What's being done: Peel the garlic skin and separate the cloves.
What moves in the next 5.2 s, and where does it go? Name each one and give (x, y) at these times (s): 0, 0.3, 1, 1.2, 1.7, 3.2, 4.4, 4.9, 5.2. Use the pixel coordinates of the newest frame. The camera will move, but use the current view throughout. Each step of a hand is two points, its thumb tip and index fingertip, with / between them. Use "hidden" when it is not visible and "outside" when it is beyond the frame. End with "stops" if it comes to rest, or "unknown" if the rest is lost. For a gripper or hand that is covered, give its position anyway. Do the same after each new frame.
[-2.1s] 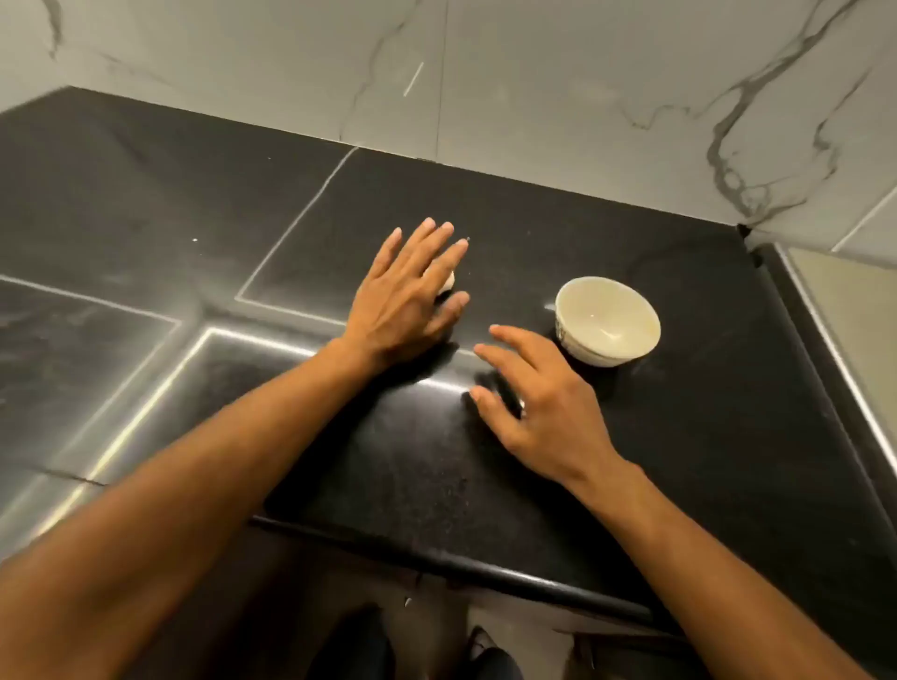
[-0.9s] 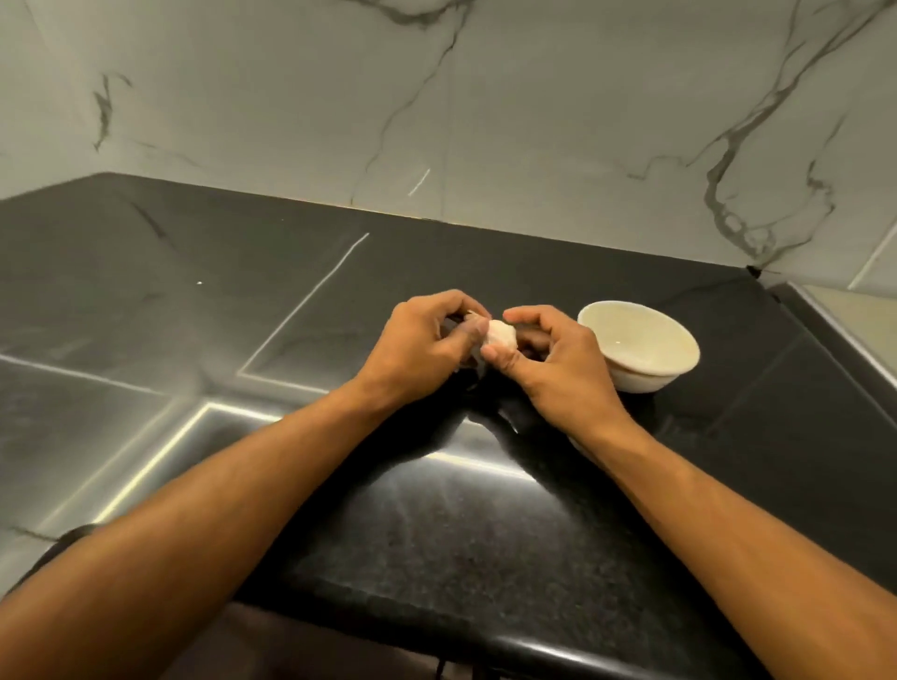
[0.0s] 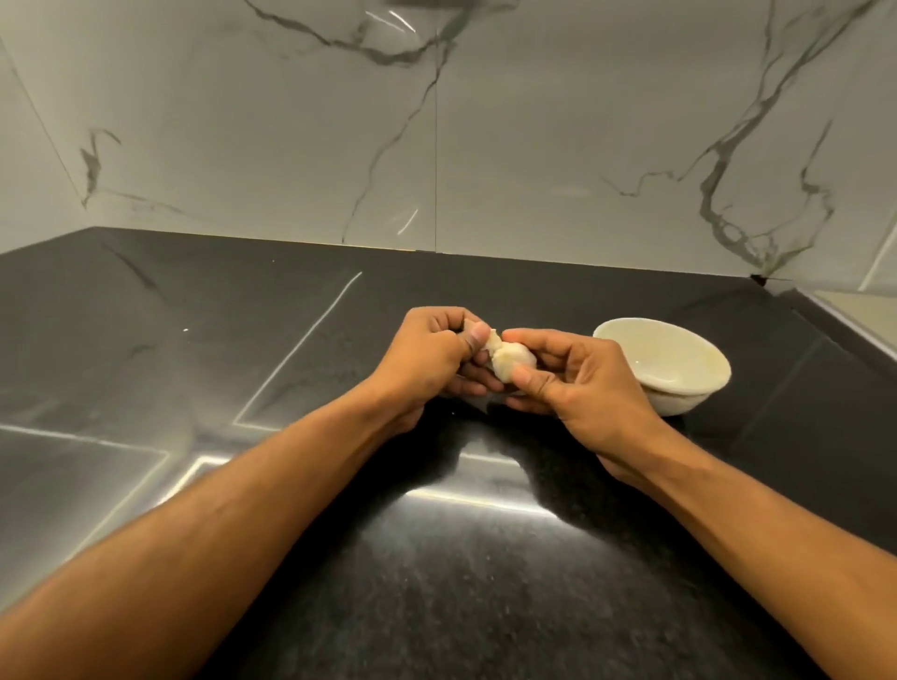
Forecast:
white garlic bulb: (512, 360) (510, 360) (514, 375) (516, 372) (513, 362) (551, 355) (543, 360) stops
papery garlic skin: hidden hidden (483, 379) (505, 392) stops
left hand: (483, 326)/(494, 345) (478, 330)/(493, 349) (480, 372)/(501, 352) (498, 367)/(513, 351) (514, 373)/(522, 342) (549, 357)/(557, 340) (529, 352)/(527, 358) (504, 336)/(511, 340) (492, 346)/(517, 342)
right hand: (506, 374)/(499, 334) (505, 372)/(499, 335) (509, 376)/(510, 353) (514, 370)/(511, 347) (517, 368)/(512, 341) (548, 360)/(547, 334) (538, 370)/(534, 341) (559, 368)/(538, 333) (549, 375)/(533, 340)

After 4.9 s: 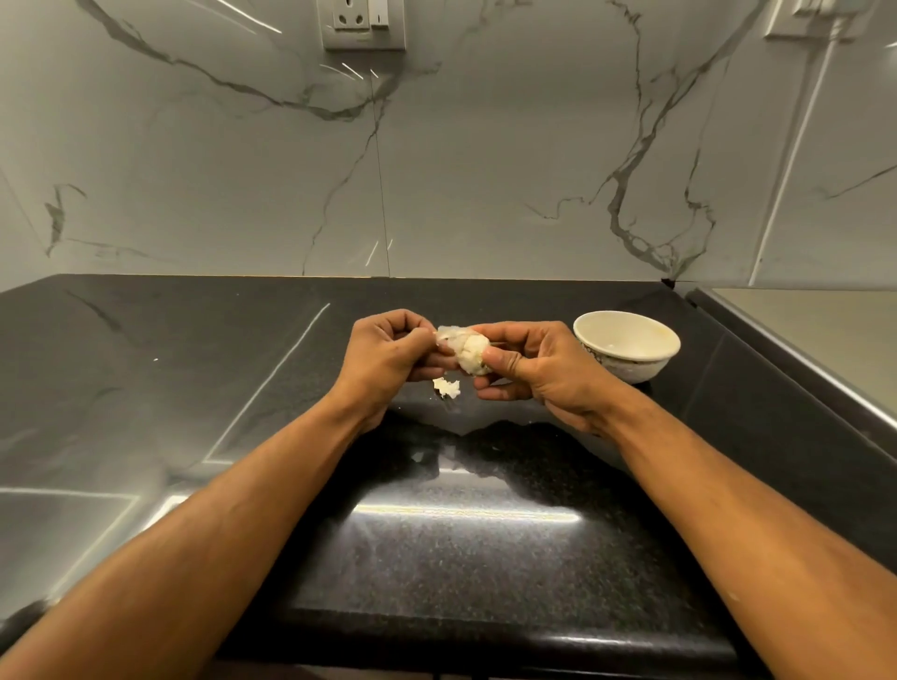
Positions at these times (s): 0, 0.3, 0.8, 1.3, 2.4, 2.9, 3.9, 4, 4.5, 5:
white garlic bulb: (472, 352) (469, 354) (459, 358) (450, 371) (457, 361) (455, 359) (462, 352) stops
left hand: (435, 338)/(440, 341) (426, 348)/(446, 342) (441, 349)/(446, 350) (428, 356)/(433, 364) (436, 363)/(441, 363) (409, 367)/(421, 368) (457, 356)/(451, 347) (458, 357)/(455, 341) (453, 357)/(448, 358) (452, 354)/(462, 333)
right hand: (479, 360)/(462, 333) (474, 367)/(460, 340) (467, 367)/(460, 350) (463, 372)/(450, 358) (463, 370)/(459, 354) (469, 365)/(455, 347) (462, 359)/(461, 337) (465, 357)/(458, 330) (459, 368)/(462, 340) (471, 348)/(470, 338)

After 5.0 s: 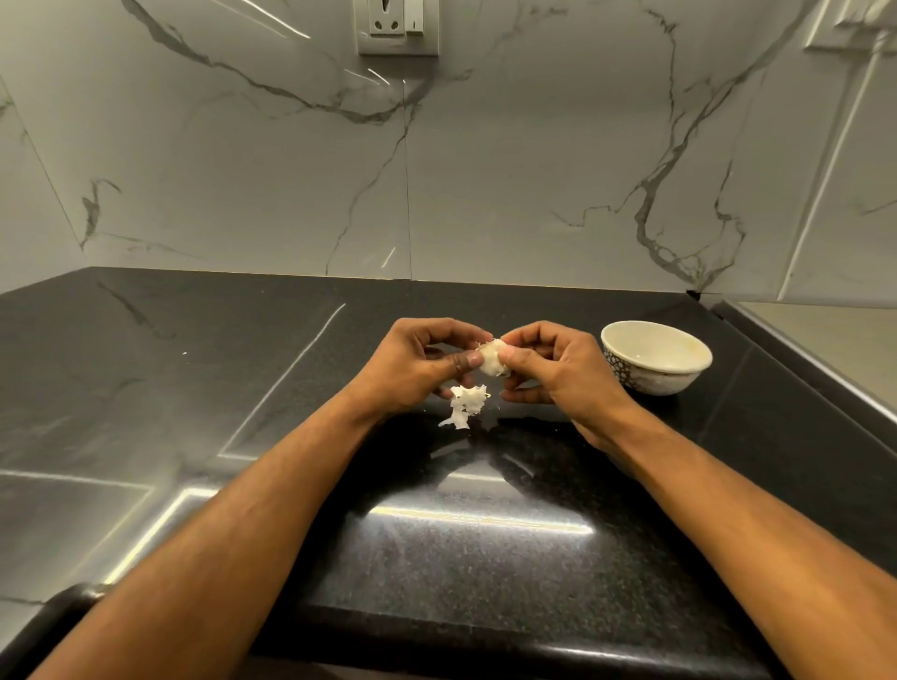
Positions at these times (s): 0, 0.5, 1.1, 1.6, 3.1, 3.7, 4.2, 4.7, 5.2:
white garlic bulb: (492, 358) (496, 360) (496, 347) (494, 351) (497, 347) (530, 338) (568, 318) (553, 326) (526, 342)
long curved garlic clove: hidden hidden hidden hidden hidden (498, 371) (596, 414) (576, 428) (576, 428)
left hand: (481, 359)/(491, 338) (482, 351)/(484, 343) (461, 343)/(469, 348) (494, 363)/(495, 340) (483, 347)/(489, 343) (496, 367)/(503, 353) (597, 398)/(587, 390) (554, 355)/(543, 350) (524, 343)/(528, 332)
right hand: (499, 353)/(498, 344) (486, 369)/(480, 343) (494, 366)/(490, 330) (490, 362)/(487, 345) (503, 332)/(497, 348) (526, 323)/(533, 324) (569, 301)/(575, 308) (553, 310)/(554, 327) (523, 332)/(515, 346)

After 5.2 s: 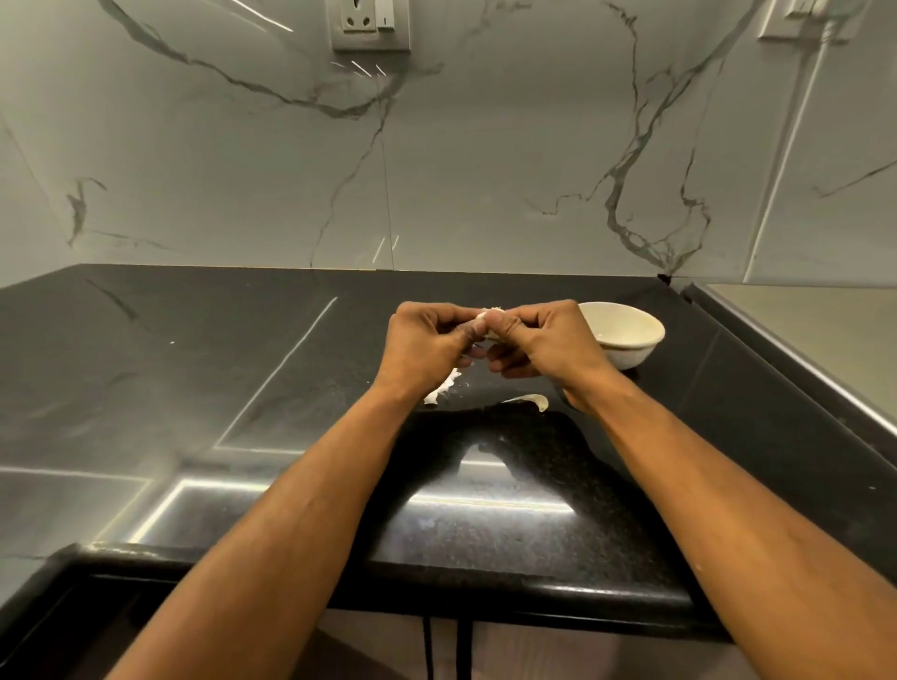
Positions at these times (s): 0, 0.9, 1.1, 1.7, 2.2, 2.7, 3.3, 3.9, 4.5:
white garlic bulb: (489, 321) (484, 330) (486, 327) (543, 296) (509, 314) (484, 323) stops
pointed garlic clove: hidden hidden hidden (542, 382) (523, 406) stops
left hand: (486, 322)/(490, 312) (472, 322)/(482, 316) (468, 320)/(480, 317) (542, 382)/(542, 369) (494, 319)/(496, 313) (475, 316)/(485, 318) (471, 311)/(483, 308) (475, 314)/(476, 313) (464, 315)/(473, 307)
right hand: (485, 312)/(479, 326) (488, 316)/(479, 338) (491, 313)/(484, 342) (544, 280)/(541, 301) (513, 301)/(499, 318) (484, 311)/(471, 312) (496, 307)/(481, 305) stops

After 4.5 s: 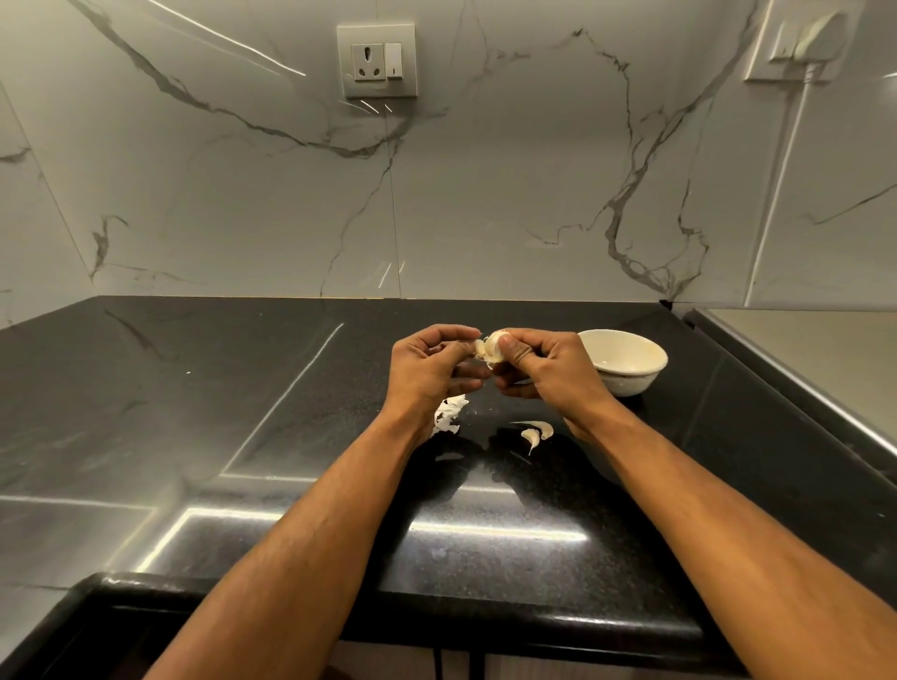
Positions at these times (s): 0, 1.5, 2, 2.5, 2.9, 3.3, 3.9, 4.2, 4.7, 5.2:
white garlic bulb: (495, 348) (531, 322) (512, 339) (493, 350) (493, 345) (497, 340) (485, 348) (486, 349) (495, 349) (494, 364)
small garlic clove: (478, 348) hidden (521, 440) stops
left hand: (472, 345)/(480, 337) (544, 404)/(546, 378) (499, 338)/(496, 330) (481, 344)/(483, 342) (474, 345)/(480, 342) (497, 344)/(491, 336) (478, 358)/(482, 363) (467, 363)/(475, 367) (485, 343)/(489, 350) (485, 368)/(492, 369)
right hand: (499, 342)/(488, 333) (540, 313)/(532, 301) (519, 329)/(506, 323) (498, 344)/(484, 333) (503, 341)/(483, 335) (506, 336)/(494, 337) (480, 351)/(480, 340) (482, 353)/(480, 343) (489, 365)/(489, 327) (482, 387)/(482, 341)

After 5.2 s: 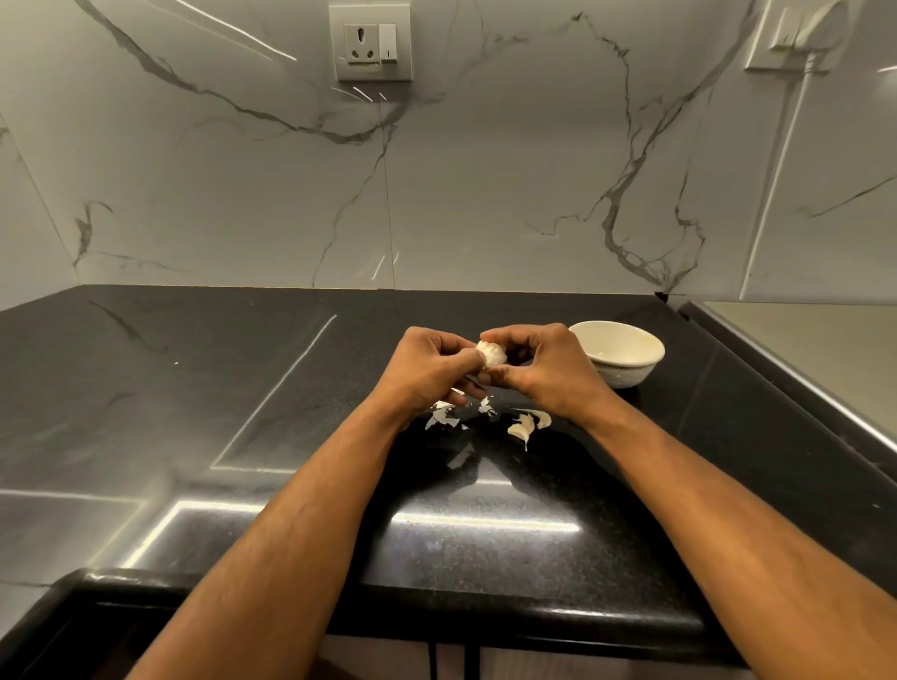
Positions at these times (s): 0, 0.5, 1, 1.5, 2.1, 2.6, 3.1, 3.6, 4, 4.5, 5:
left hand: (481, 359)/(488, 360) (479, 343)/(484, 343) (488, 339)/(492, 334) (487, 333)/(489, 332) (479, 336)/(479, 336) (470, 332)/(471, 345) (444, 356)/(454, 355) (452, 362)/(455, 366) (482, 354)/(478, 341) (472, 336)/(484, 328) (483, 330)/(492, 320)
right hand: (478, 378)/(478, 332) (489, 348)/(485, 320) (483, 334)/(472, 332) (492, 334)/(476, 335) (500, 332)/(481, 324) (492, 336)/(476, 322) (490, 339)/(472, 325) (491, 341)/(475, 325) (485, 339)/(483, 335) (484, 333)/(480, 336) (489, 330)/(485, 334)

